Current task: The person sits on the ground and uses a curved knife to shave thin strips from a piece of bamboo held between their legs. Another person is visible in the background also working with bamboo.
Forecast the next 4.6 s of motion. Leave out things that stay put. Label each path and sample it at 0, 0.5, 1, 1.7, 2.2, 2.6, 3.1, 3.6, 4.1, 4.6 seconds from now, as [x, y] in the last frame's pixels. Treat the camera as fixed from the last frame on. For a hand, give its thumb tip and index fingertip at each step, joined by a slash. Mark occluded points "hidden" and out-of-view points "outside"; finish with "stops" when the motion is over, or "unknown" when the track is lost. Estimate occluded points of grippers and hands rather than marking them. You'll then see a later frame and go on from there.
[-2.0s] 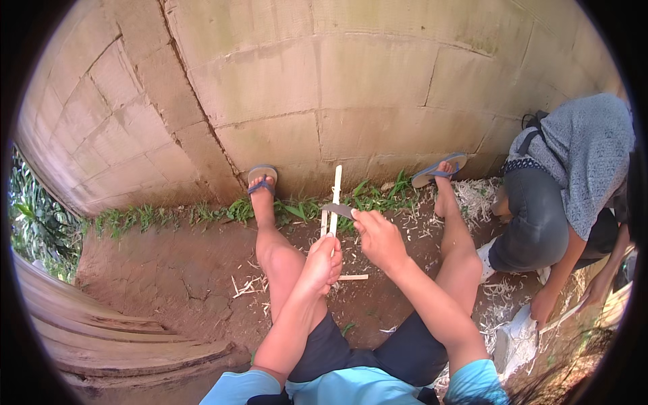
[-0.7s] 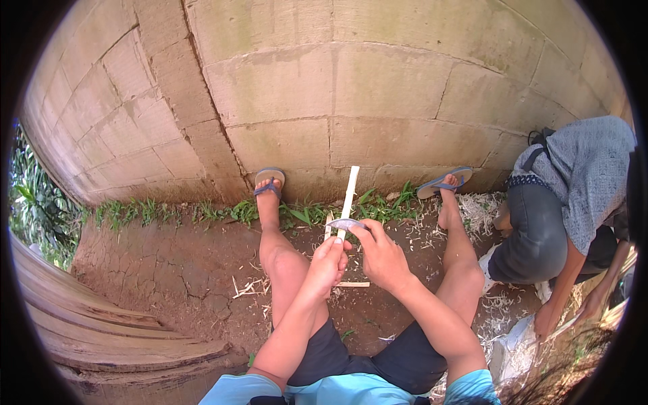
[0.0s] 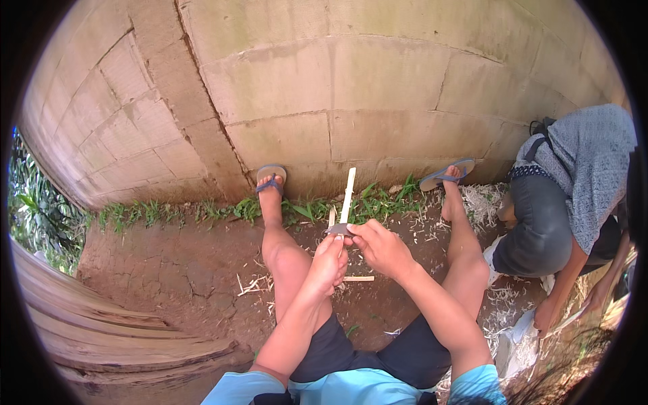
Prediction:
pale flat bamboo strip: [346, 208] [352, 216] [351, 215] [356, 216] [360, 219] [355, 227] [357, 224] [350, 221] [345, 221] [358, 226]
curved knife with wooden handle: [348, 231] [345, 232] [357, 227] [375, 200] [374, 197] [358, 239] [359, 244] [359, 238] [360, 229] [369, 227]
left hand: [339, 236]/[349, 242] [346, 242]/[351, 252] [343, 241]/[348, 250] [345, 244]/[350, 254] [348, 242]/[354, 254] [342, 252]/[346, 263] [347, 250]/[346, 261] [343, 247]/[343, 259] [342, 244]/[345, 255] [352, 249]/[354, 260]
right hand: [356, 241]/[352, 228] [357, 239]/[353, 229] [365, 236]/[363, 226] [381, 208]/[381, 200] [383, 207]/[380, 198] [366, 246]/[365, 238] [368, 254]/[364, 244] [367, 247]/[366, 238] [366, 239]/[365, 229] [375, 237]/[375, 227]

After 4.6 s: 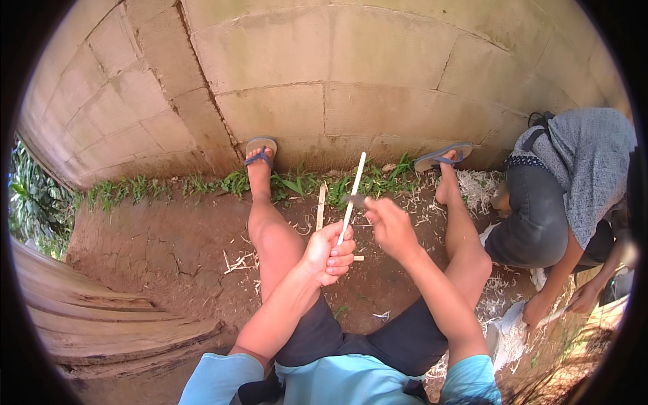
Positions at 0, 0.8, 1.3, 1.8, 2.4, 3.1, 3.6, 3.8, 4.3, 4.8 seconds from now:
pale flat bamboo strip: [351, 200] [359, 207] [367, 208] [365, 209] [363, 214] [363, 202] [370, 206] [370, 206] [364, 202] [365, 204]
curved knife with wooden handle: [362, 202] [370, 204] [387, 181] [389, 179] [365, 202] [378, 190] [395, 183] [391, 189] [380, 197] [363, 221]
left hand: [344, 225]/[345, 237] [351, 230]/[353, 244] [356, 234]/[358, 247] [352, 237]/[355, 250] [349, 236]/[351, 250] stops
right hand: [369, 213]/[369, 202] [377, 214]/[376, 203] [388, 194]/[389, 184] [391, 190]/[392, 179] [372, 212]/[371, 202] [383, 201]/[385, 189] [397, 192]/[402, 183] [396, 197]/[399, 188] [385, 206]/[388, 195] [378, 218]/[379, 205]

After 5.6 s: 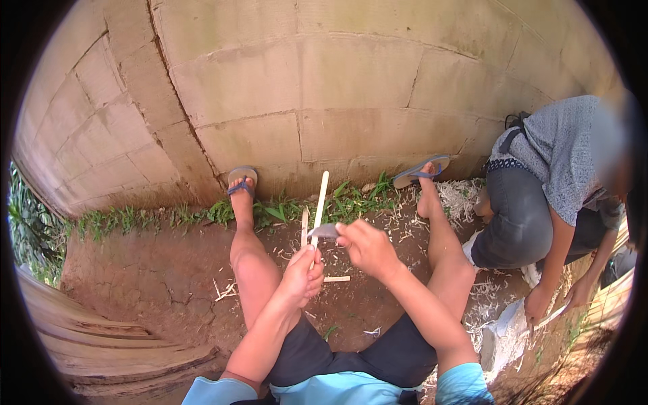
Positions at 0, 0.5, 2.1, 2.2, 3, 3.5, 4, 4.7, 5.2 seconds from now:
pale flat bamboo strip: [318, 218] [322, 218] [336, 228] [338, 228] [334, 225] [336, 219] [335, 213] [339, 212] [327, 207]
curved knife with wooden handle: [334, 231] [339, 219] [350, 222] [362, 207] [358, 206] [361, 207] [341, 222] [340, 233] [336, 233]
left hand: [312, 248]/[317, 261] [316, 247]/[322, 261] [324, 251]/[324, 269] [325, 251]/[324, 269] [325, 248]/[330, 265] [326, 251]/[326, 265] [324, 248]/[325, 254] [330, 244]/[336, 247] [323, 237]/[330, 244]
right hand: [341, 239]/[339, 226] [343, 229]/[343, 215] [357, 232]/[359, 218] [361, 225]/[364, 212] [356, 225]/[358, 213] [356, 227]/[360, 214] [342, 236]/[344, 224] [344, 241]/[347, 231] [343, 240]/[341, 228]

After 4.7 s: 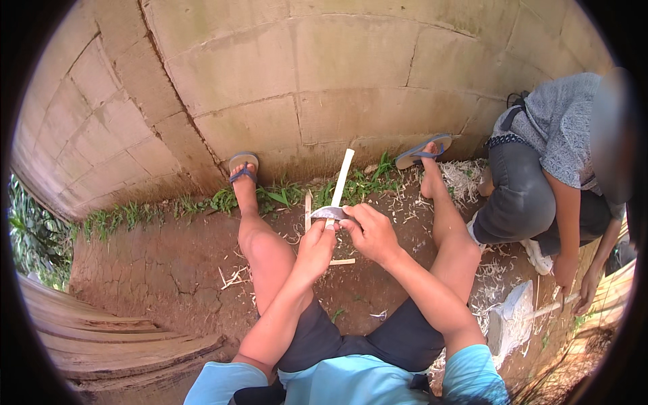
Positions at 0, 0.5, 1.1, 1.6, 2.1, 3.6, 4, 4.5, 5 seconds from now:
pale flat bamboo strip: [338, 192] [326, 188] [325, 187] [332, 190] [339, 192] [350, 203] [365, 213] [352, 205] [349, 203]
curved knife with wooden handle: [340, 214] [336, 213] [336, 211] [341, 206] [337, 223] [360, 206] [383, 188] [381, 192] [371, 191]
left hand: [330, 225]/[337, 228] [323, 218]/[330, 225] [323, 219]/[328, 226] [330, 220]/[336, 226] [330, 225]/[337, 233] [340, 234]/[345, 245] [347, 241]/[346, 253] [334, 236]/[332, 248] [331, 236]/[330, 248]
right hand: [344, 222]/[347, 211] [343, 220]/[341, 209] [343, 219]/[340, 207] [351, 213]/[348, 202] [347, 225]/[345, 212] [371, 202]/[371, 189] [379, 202]/[383, 188] [375, 211]/[377, 197] [370, 209]/[371, 200]

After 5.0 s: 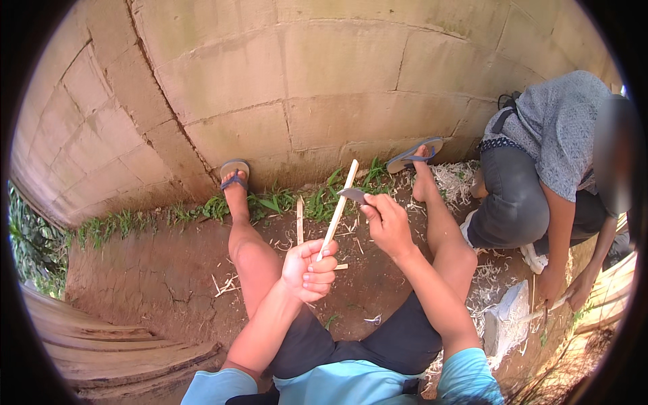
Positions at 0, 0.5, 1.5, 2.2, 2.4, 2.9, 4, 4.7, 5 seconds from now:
pale flat bamboo strip: [338, 211] [334, 207] [327, 208] [316, 199] [319, 200] [324, 201] [304, 191] [308, 201] [289, 196]
curved knife with wooden handle: [360, 197] [361, 201] [338, 211] [328, 232] [327, 230] [328, 232] [317, 221] [317, 181] [305, 218]
left hand: [322, 243]/[320, 256] [321, 239]/[319, 251] [317, 238]/[316, 251] [314, 236]/[319, 245] [314, 235]/[319, 246] [317, 233]/[320, 244] [307, 225]/[314, 234] [314, 231]/[318, 239] [293, 226]/[299, 233]
right hand: [359, 215]/[360, 206] [364, 213]/[364, 203] [347, 219]/[347, 209] [338, 234]/[339, 225] [335, 237]/[336, 227] [334, 239]/[336, 230] [329, 232]/[322, 220] [328, 191]/[323, 181] [321, 228]/[312, 217]

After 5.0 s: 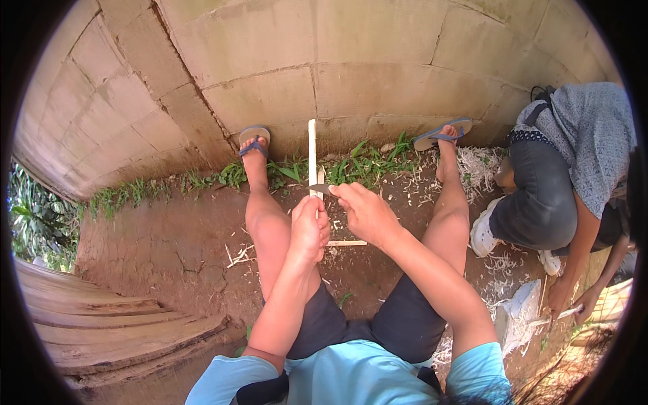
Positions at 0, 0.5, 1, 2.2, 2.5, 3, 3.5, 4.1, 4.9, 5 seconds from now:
pale flat bamboo strip: [313, 165] [318, 166] [341, 165] [345, 176] [359, 182] [364, 177] [352, 170] [361, 184] [379, 205] [374, 207]
curved knife with wooden handle: [328, 189] [334, 191] [359, 149] [350, 178] [362, 165] [369, 171] [366, 189] [384, 168] [421, 193] [421, 191]
left hand: [315, 197]/[321, 205] [322, 201]/[329, 212] [341, 202]/[345, 213] [342, 209]/[344, 218] [355, 212]/[356, 223] [356, 208]/[357, 218] [344, 200]/[349, 212] [349, 209]/[352, 222] [357, 219]/[372, 228] [352, 214]/[370, 216]
right hand: [345, 201]/[336, 189] [355, 210]/[341, 191] [371, 164]/[364, 152] [364, 190]/[357, 176] [372, 175]/[369, 166] [377, 184]/[373, 174] [367, 198]/[374, 183] [386, 182]/[390, 178] [416, 174]/[415, 175] [416, 172]/[416, 172]

